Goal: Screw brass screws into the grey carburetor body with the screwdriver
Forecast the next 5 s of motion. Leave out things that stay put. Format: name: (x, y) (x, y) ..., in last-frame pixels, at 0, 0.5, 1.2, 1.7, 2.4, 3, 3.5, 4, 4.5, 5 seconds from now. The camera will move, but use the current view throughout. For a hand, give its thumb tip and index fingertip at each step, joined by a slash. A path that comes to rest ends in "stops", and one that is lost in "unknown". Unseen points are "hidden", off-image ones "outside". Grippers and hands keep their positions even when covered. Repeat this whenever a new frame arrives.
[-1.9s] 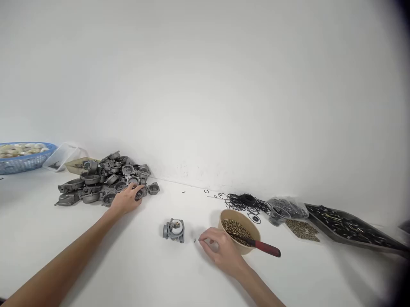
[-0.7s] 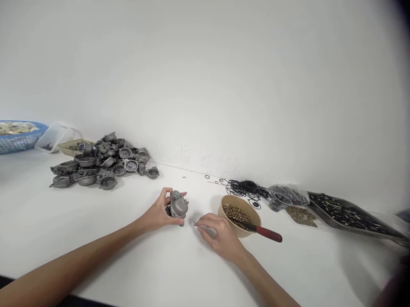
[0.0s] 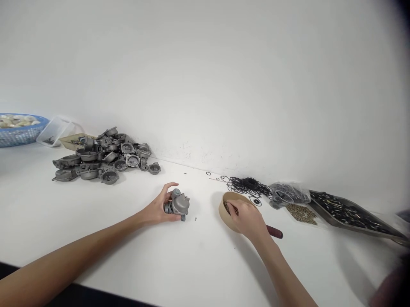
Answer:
grey carburetor body: (176, 207) (172, 208) (174, 208) (175, 206) (175, 213) (175, 219) (177, 217) (178, 216) (177, 216) (177, 219)
grey domed carburetor cover: (181, 204) (176, 203) (177, 203) (175, 201) (174, 206) (178, 216) (180, 213) stops
small brass screw: hidden hidden (216, 193) (187, 211) (185, 217) (191, 210) (187, 205) (188, 207) hidden hidden
left hand: (181, 219)/(178, 188) (177, 218)/(175, 194) (178, 218)/(175, 194) (175, 215)/(172, 192) (169, 221)/(176, 198) (167, 223)/(184, 207) (175, 228)/(188, 199) (178, 226)/(188, 203) (177, 227)/(186, 205) (178, 223)/(185, 206)
right hand: (233, 205)/(230, 213) (224, 206)/(229, 205) (220, 194)/(215, 196) (192, 218)/(184, 215) (190, 219)/(184, 220) (194, 212)/(194, 215) (191, 207)/(190, 206) (195, 208)/(191, 208) (226, 204)/(231, 206) (225, 197)/(224, 201)

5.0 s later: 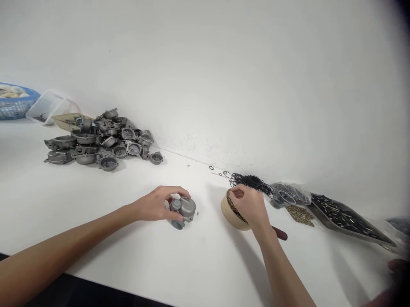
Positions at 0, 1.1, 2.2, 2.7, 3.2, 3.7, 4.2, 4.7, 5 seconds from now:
red-handled screwdriver: (275, 231) (258, 215) (237, 199) (222, 188) (212, 183) stops
small brass screw: (229, 193) hidden (194, 214) stops
left hand: (183, 218)/(190, 200) (184, 232)/(188, 200) (187, 230)/(194, 201) (187, 230)/(194, 201) (187, 226)/(194, 202) (187, 215)/(195, 203) stops
right hand: (231, 193)/(230, 197) (245, 212)/(245, 201) unknown

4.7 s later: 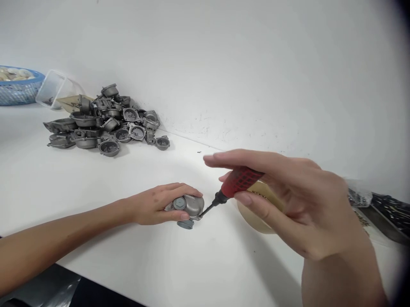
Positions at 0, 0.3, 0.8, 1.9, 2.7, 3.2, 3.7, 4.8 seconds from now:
red-handled screwdriver: (227, 190) (224, 191) (216, 197) (224, 198) (225, 190) (222, 190) (222, 190) (225, 187)
left hand: (189, 216)/(201, 197) (189, 216)/(201, 198) (186, 235)/(200, 197) (187, 234)/(201, 198) stops
right hand: (237, 187)/(216, 161) (235, 192)/(222, 151) (223, 198)/(212, 175) (229, 203)/(225, 173) (219, 193)/(226, 155) (226, 194)/(217, 162) (226, 196)/(219, 156) (228, 191)/(226, 159)

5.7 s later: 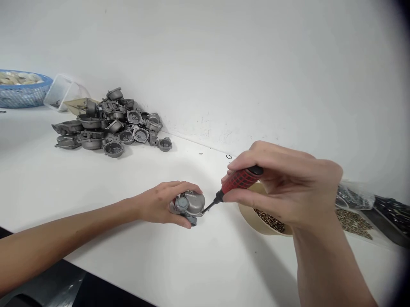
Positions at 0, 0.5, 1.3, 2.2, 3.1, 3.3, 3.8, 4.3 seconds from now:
grey carburetor body: (186, 210) (187, 209) (190, 211) (195, 206) (196, 206) (196, 206) (194, 205) (193, 203)
red-handled screwdriver: (227, 188) (227, 185) (247, 181) hidden hidden hidden hidden hidden
left hand: (191, 228)/(200, 195) (191, 229)/(201, 195) (186, 195)/(196, 191) (187, 211)/(193, 197) (190, 219)/(194, 198) (192, 221)/(193, 199) stops
right hand: (223, 195)/(228, 170) (235, 189)/(235, 161) (252, 178)/(277, 142) (223, 193)/(233, 159) (228, 184)/(225, 147) (226, 182)/(218, 149) (216, 194)/(217, 154) (222, 188)/(218, 153)

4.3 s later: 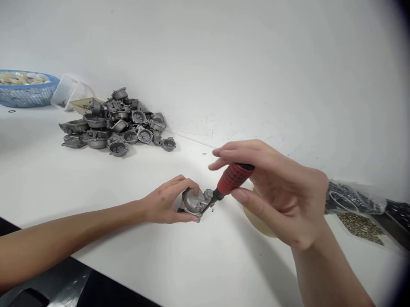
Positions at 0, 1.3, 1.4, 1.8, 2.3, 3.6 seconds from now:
grey carburetor body: (197, 204) (196, 204) (197, 204) (197, 203) (194, 204) (195, 218)
grey domed carburetor cover: (193, 200) (193, 201) (193, 200) (194, 200) (191, 201) (198, 212)
red-handled screwdriver: hidden hidden hidden hidden (314, 191) (300, 214)
left hand: (198, 221)/(198, 196) (199, 220)/(195, 196) (199, 221)/(195, 196) (198, 220)/(196, 195) (196, 221)/(198, 194) (191, 235)/(192, 206)
right hand: (228, 191)/(225, 156) (224, 192)/(228, 156) (224, 193)/(228, 157) (231, 193)/(234, 161) (309, 194)/(332, 191) (188, 240)/(205, 191)

